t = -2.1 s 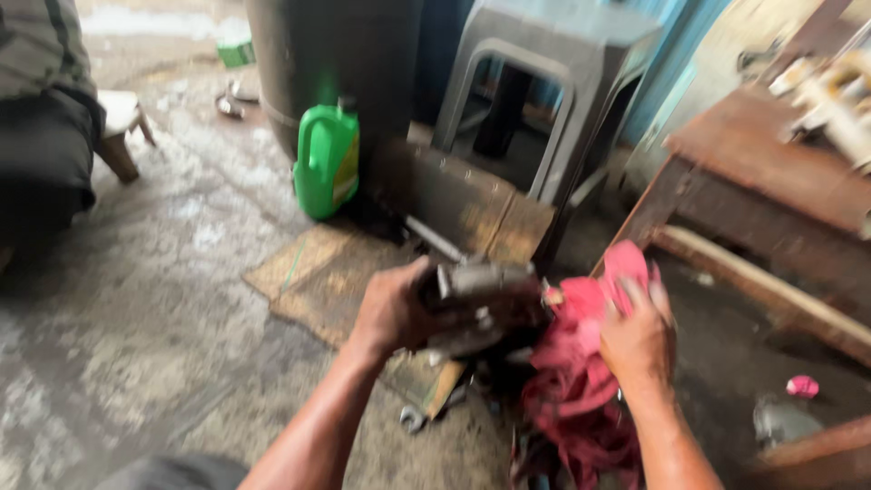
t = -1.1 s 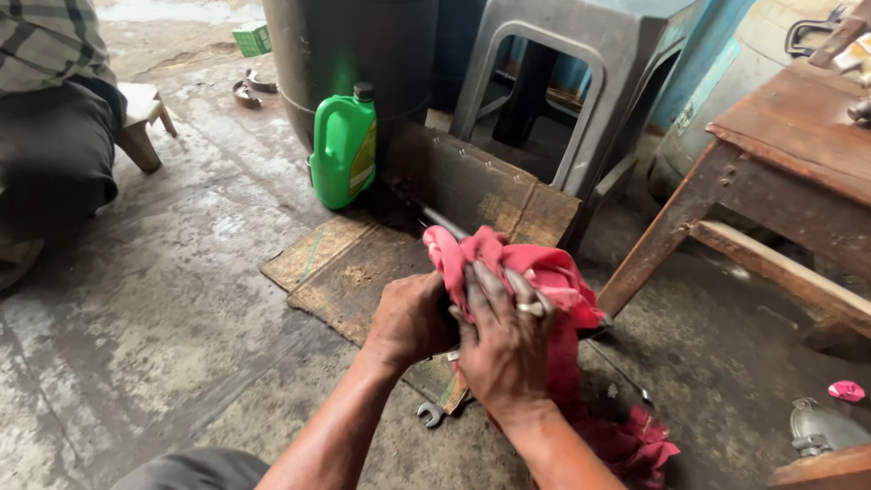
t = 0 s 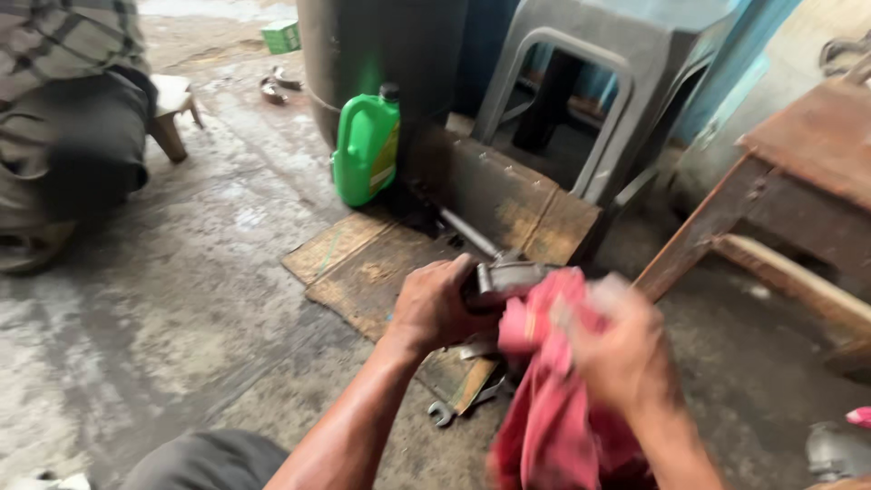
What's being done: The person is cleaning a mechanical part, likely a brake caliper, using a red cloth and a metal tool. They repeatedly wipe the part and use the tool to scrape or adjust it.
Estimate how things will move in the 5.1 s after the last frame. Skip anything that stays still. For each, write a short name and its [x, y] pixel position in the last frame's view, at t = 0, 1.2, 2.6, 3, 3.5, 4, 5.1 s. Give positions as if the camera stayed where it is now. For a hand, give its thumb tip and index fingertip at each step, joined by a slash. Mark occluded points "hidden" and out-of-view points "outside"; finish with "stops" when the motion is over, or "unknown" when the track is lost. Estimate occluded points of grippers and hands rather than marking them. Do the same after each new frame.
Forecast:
blue-backed sandpaper piece: hidden hidden [588, 315] [546, 284] [541, 299] [583, 300] [535, 273]
right hand: [529, 314]/[543, 311] [663, 380]/[669, 366] [556, 309]/[566, 293] [537, 305]/[546, 284] [536, 298]/[528, 290] [563, 300]/[567, 293] [545, 286]/[538, 265]

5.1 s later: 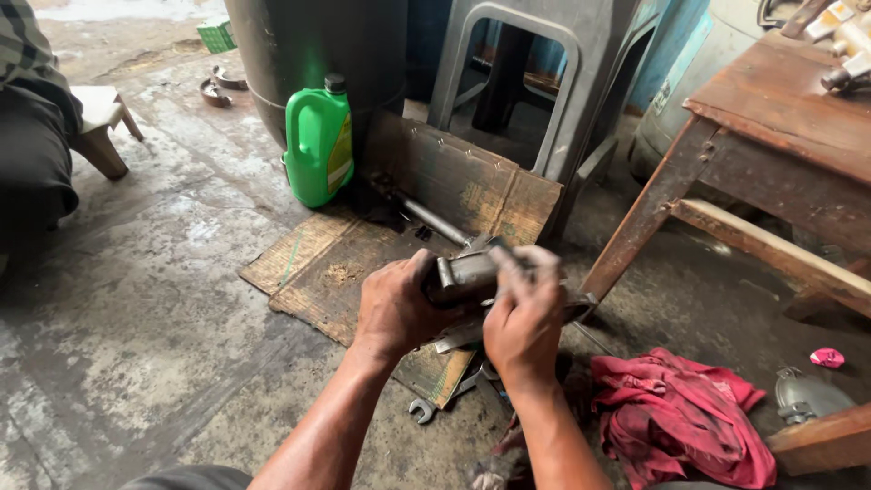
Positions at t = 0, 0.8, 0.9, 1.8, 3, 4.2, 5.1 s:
blue-backed sandpaper piece: [509, 259] [561, 285] [561, 280] [540, 267] [519, 270] [519, 278] [568, 286]
right hand: [520, 271]/[512, 250] [553, 286]/[560, 267] [556, 283]/[557, 269] [552, 283]/[547, 267] [544, 292]/[531, 273] [528, 294]/[529, 278] [550, 294]/[547, 276]

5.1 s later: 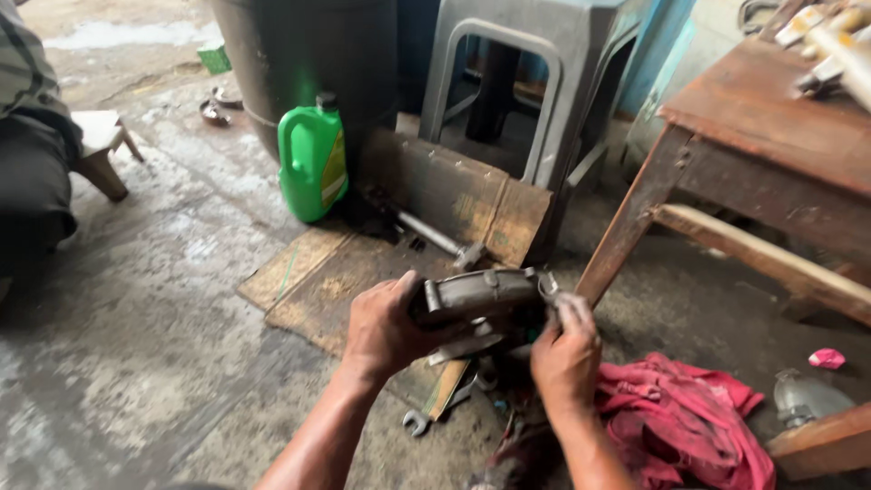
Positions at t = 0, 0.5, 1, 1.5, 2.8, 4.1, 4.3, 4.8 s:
blue-backed sandpaper piece: [555, 299] [536, 290] [542, 299] [491, 269] [528, 259] [525, 273] [508, 273] [542, 284]
left hand: [462, 325]/[420, 296] [462, 316]/[420, 286] [466, 317]/[425, 289] [467, 308]/[424, 292] [465, 309]/[424, 293] [482, 324]/[439, 292] [481, 323]/[436, 295] [478, 325]/[435, 298]
right hand: [537, 308]/[534, 290] [530, 304]/[530, 270] [522, 310]/[517, 281] [502, 293]/[497, 283] [514, 276]/[514, 258] [527, 305]/[512, 267] [525, 304]/[520, 273] [535, 285]/[532, 273]

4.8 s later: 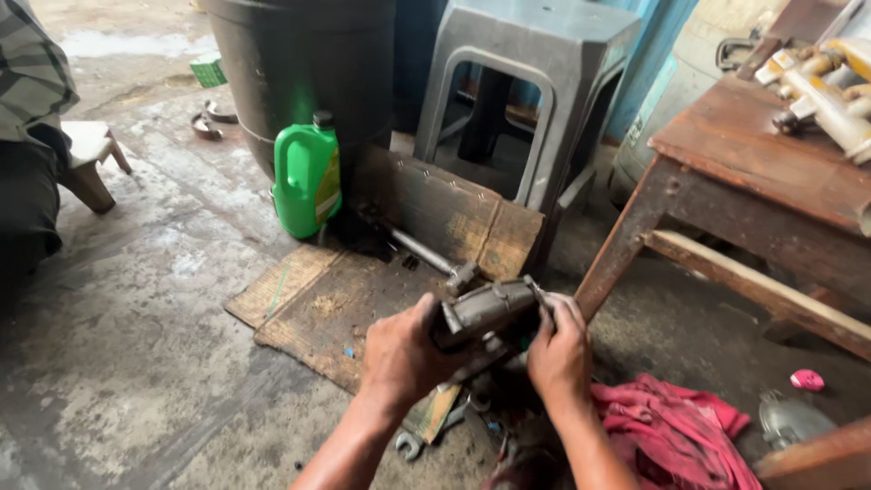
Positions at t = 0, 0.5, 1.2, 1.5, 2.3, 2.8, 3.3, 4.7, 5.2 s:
blue-backed sandpaper piece: [544, 302] [503, 304] [577, 301] [564, 315] [527, 305] [513, 311] [560, 303] [552, 308] [515, 296]
right hand: [538, 303]/[535, 291] [505, 343]/[520, 296] [581, 317]/[579, 305] [562, 321]/[554, 302] [549, 332]/[540, 312] [532, 335]/[517, 304] [545, 332]/[535, 298] [533, 312]/[530, 298] [519, 318]/[522, 298]

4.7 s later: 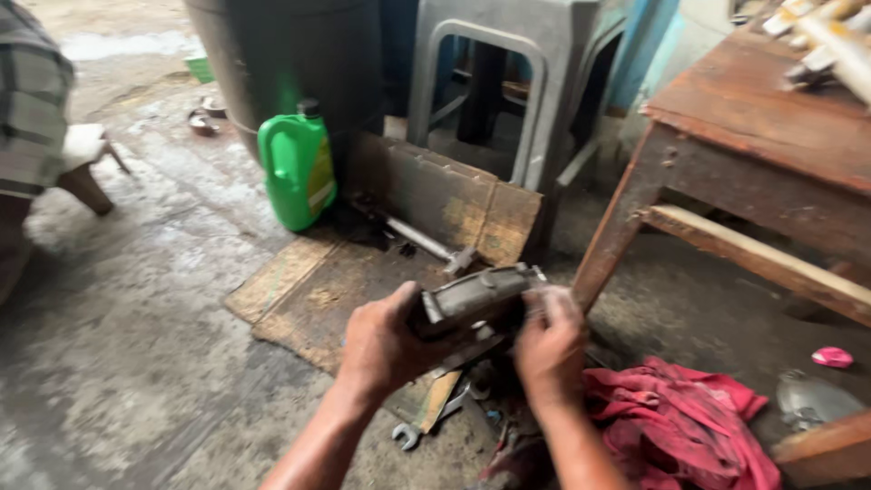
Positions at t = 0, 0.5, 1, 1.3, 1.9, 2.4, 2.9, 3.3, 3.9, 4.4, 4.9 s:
blue-backed sandpaper piece: [538, 297] [501, 286] [508, 301] [561, 294] [520, 295] [490, 299] [519, 302] [484, 292] [502, 294] [500, 292] [477, 293]
right hand: [517, 302]/[515, 287] [501, 309]/[504, 287] [507, 308]/[505, 292] [544, 283]/[542, 272] [499, 299]/[497, 278] [500, 312]/[497, 286] [514, 307]/[512, 284] [498, 305]/[494, 284] [505, 300]/[509, 288] [507, 292]/[511, 283] [484, 288]/[490, 272]

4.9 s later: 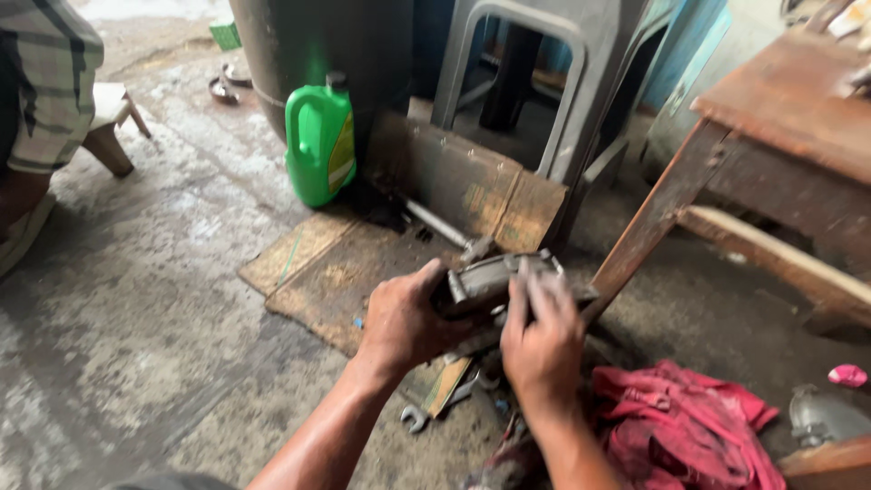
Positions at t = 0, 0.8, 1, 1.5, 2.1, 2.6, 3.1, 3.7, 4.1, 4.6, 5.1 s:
blue-backed sandpaper piece: [528, 275] [539, 364] [550, 305] [494, 422] [460, 474] stops
flat metal file: [487, 406] [487, 406] [487, 406] [493, 402] [499, 397] [528, 267] [528, 269] [530, 257] [553, 281] [495, 269] [476, 278]
left hand: [488, 317]/[443, 291] [487, 319]/[442, 291] [485, 319]/[447, 288] [481, 313]/[445, 281] [483, 311]/[446, 284] [486, 316]/[455, 280] [486, 316]/[450, 282] [486, 317]/[445, 287] [484, 315]/[453, 281] [475, 315]/[458, 276] [479, 318]/[463, 266]
right hand: [516, 274]/[523, 259] [528, 345]/[532, 335] [546, 301]/[546, 294] [498, 423]/[498, 403] [493, 398]/[501, 380] [529, 275]/[538, 259] [525, 277]/[535, 264] [527, 273]/[538, 259] [551, 294]/[557, 278] [494, 267]/[496, 259] [480, 269]/[481, 259]

